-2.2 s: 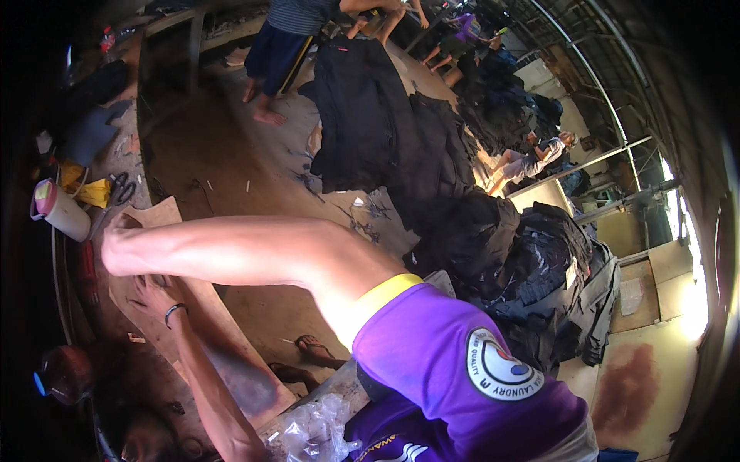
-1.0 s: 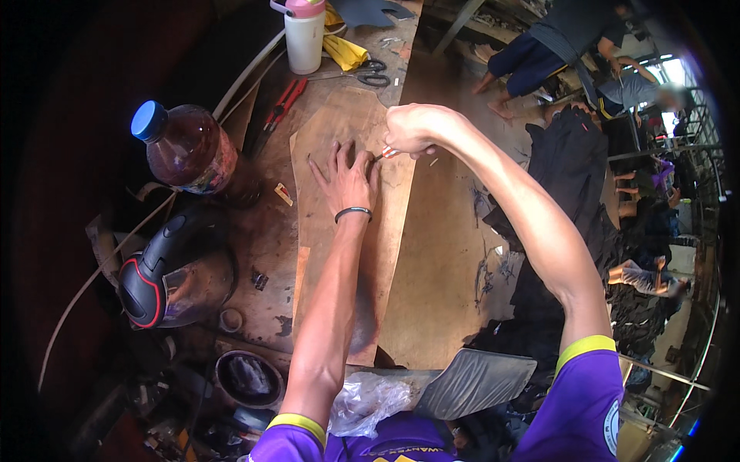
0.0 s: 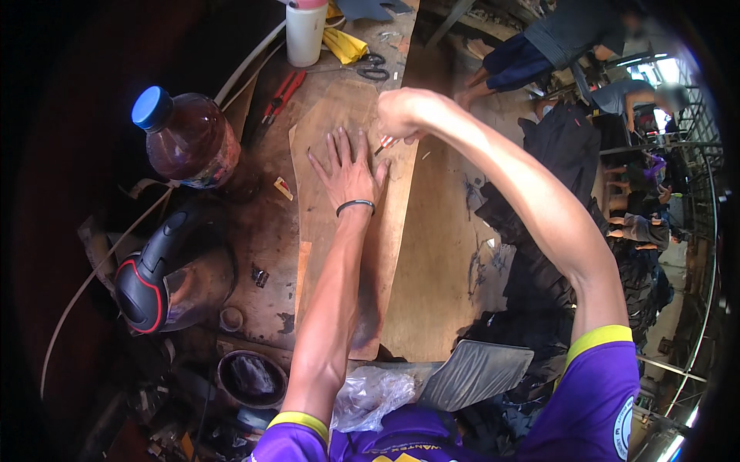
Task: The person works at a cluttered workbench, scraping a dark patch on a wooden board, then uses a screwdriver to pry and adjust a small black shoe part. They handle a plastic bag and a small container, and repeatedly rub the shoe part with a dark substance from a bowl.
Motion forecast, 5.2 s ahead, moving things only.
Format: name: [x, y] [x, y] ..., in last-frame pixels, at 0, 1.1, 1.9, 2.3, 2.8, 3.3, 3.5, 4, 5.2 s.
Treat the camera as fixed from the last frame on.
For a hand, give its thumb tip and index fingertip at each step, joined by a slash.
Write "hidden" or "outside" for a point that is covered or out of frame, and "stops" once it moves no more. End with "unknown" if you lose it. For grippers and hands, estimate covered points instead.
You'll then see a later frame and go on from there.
orange-handled screwdriver: [386, 141] [382, 149] [401, 153] [398, 150] [402, 146] [399, 146] [377, 152] [390, 140] [388, 153]
right hand: [388, 138]/[401, 135] [389, 153]/[399, 143] [393, 145]/[410, 153] [391, 142]/[410, 154] [398, 143]/[410, 152] [394, 140]/[411, 148] [386, 154]/[390, 149] [390, 147]/[405, 136] [396, 152]/[402, 149]

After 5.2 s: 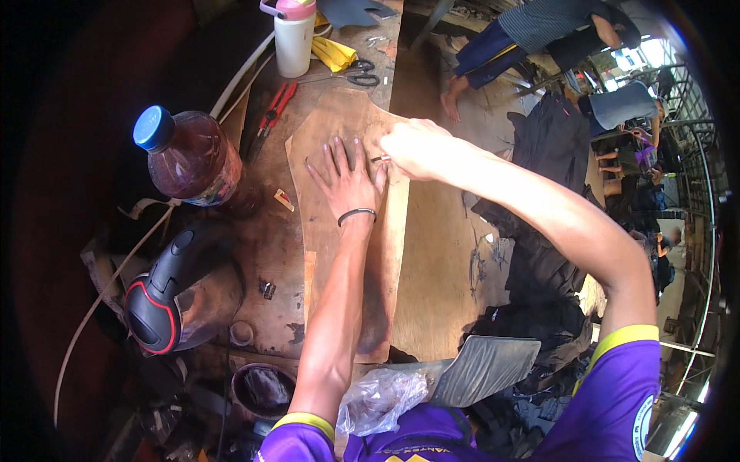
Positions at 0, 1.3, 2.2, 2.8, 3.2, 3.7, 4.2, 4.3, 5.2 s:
orange-handled screwdriver: [384, 158] [374, 161] [563, 304] [553, 344] [520, 360] [457, 359] [307, 329] [309, 331] [262, 262]
left hand: [382, 167]/[355, 139] [380, 169]/[355, 141] [379, 248]/[358, 217] [364, 305]/[339, 281] [446, 336]/[437, 336] [464, 421]/[464, 410] unknown
right hand: [392, 157]/[398, 153] [378, 154]/[385, 144] [547, 314]/[537, 313] [542, 333]/[528, 331] [499, 352]/[493, 348] [448, 333]/[441, 328] [312, 305]/[318, 283] [313, 307]/[319, 285] [259, 246]/[272, 231]

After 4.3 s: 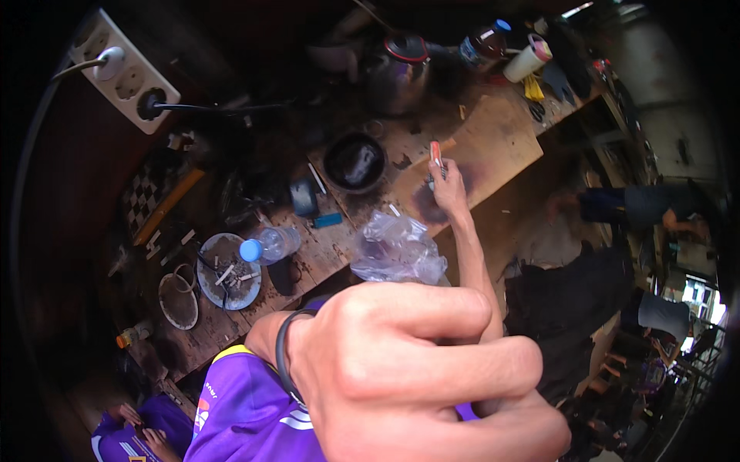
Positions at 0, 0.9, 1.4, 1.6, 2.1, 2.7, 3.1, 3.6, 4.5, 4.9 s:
orange-handled screwdriver: [435, 152] [424, 119] [452, 130] [452, 130] [452, 130] [452, 130] [452, 130] [452, 130] hidden hidden
left hand: [520, 459]/[520, 420] [413, 311]/[422, 290] [466, 278]/[475, 250] [466, 274]/[457, 259] [461, 267]/[447, 261] [459, 267]/[447, 263] [459, 267]/[444, 262] [462, 272]/[445, 264] [451, 257]/[436, 237] [453, 265]/[437, 255]
right hand: [431, 161]/[435, 162] [418, 119]/[429, 123] [509, 288]/[515, 290] [485, 341]/[496, 344] [481, 339]/[489, 343] [480, 340]/[489, 344] [476, 340]/[491, 344] [463, 337]/[481, 340] [457, 371]/[483, 365] [465, 369]/[475, 361]

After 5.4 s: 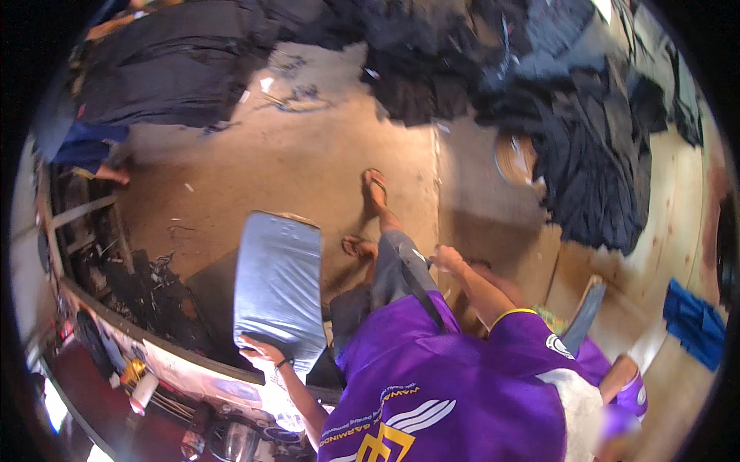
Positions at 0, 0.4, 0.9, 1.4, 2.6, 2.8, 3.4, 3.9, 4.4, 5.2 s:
brown cardboard drum with white label: hidden [416, 299] [416, 311] [419, 311] [421, 229] [407, 187] [419, 185] stops
left hand: [243, 334]/[240, 345] [228, 348]/[218, 344] unknown
right hand: [431, 260]/[437, 254] [415, 313]/[417, 309] [407, 328]/[407, 321] [411, 329]/[412, 324] [438, 221]/[439, 214] [418, 168]/[419, 160] [377, 231]/[384, 221] [350, 190]/[359, 185] [298, 269]/[293, 232] [303, 264]/[295, 230]

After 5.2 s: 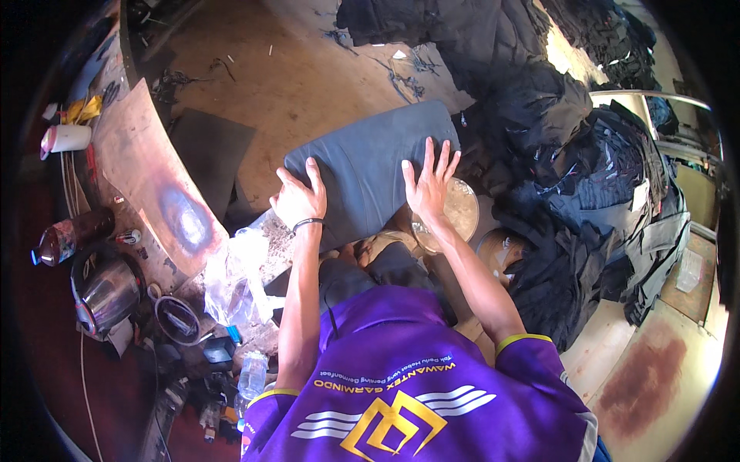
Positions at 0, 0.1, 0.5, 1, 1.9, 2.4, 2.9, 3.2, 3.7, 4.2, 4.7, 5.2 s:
large blue-capped bottle of brown drink: [74, 236] [74, 236] [74, 236] [74, 236] [74, 236] [74, 236] [74, 236] [62, 226] [62, 391] outside outside outside
crumpled clear plastic bag: [239, 277] [239, 277] [239, 277] [239, 277] [226, 271] [228, 289] [224, 298] stops
left hand: [311, 159]/[287, 175] [312, 160]/[286, 173] [315, 162]/[292, 177] [324, 172]/[291, 161] [248, 287]/[242, 298] [261, 300]/[259, 288] [268, 288]/[265, 285] [279, 280]/[279, 270] [281, 273]/[282, 261] [296, 274]/[295, 263] [296, 284]/[295, 272] [290, 295]/[289, 281]
right hand: [404, 165]/[431, 140] [405, 165]/[431, 140] [406, 165]/[433, 141] [408, 154]/[424, 132] [222, 234]/[209, 214] [256, 275]/[254, 269] [79, 235]/[69, 209] [63, 241]/[49, 203] unknown

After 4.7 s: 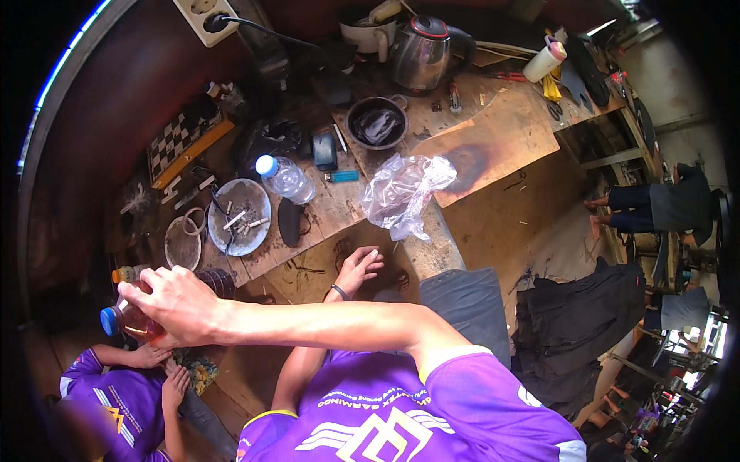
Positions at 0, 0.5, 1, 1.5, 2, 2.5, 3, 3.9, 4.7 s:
large blue-capped bottle of brown drink: [162, 307] [161, 312] [178, 345] stops
crumpled clear plastic bag: [406, 193] [406, 193] [406, 193] [406, 193] [406, 193] [399, 205] [394, 207] [388, 204] [381, 242]
small brown block with black binder clip: hidden hidden hidden hidden hidden hidden [400, 225] [401, 195] [457, 174]
left hand: [373, 251]/[377, 248] [363, 243]/[368, 241] [362, 241]/[368, 238] [365, 252]/[370, 252] [372, 231]/[373, 227] [363, 202]/[365, 203] [354, 205]/[363, 206] [391, 237]/[383, 220] [334, 233]/[335, 229]
right hand: [160, 343]/[127, 283] [160, 347]/[126, 295] [167, 343]/[140, 284] [403, 313]/[395, 311] [431, 250]/[431, 246] [397, 231]/[401, 233] [415, 243]/[409, 247] [400, 231]/[388, 218] [461, 188]/[470, 182]

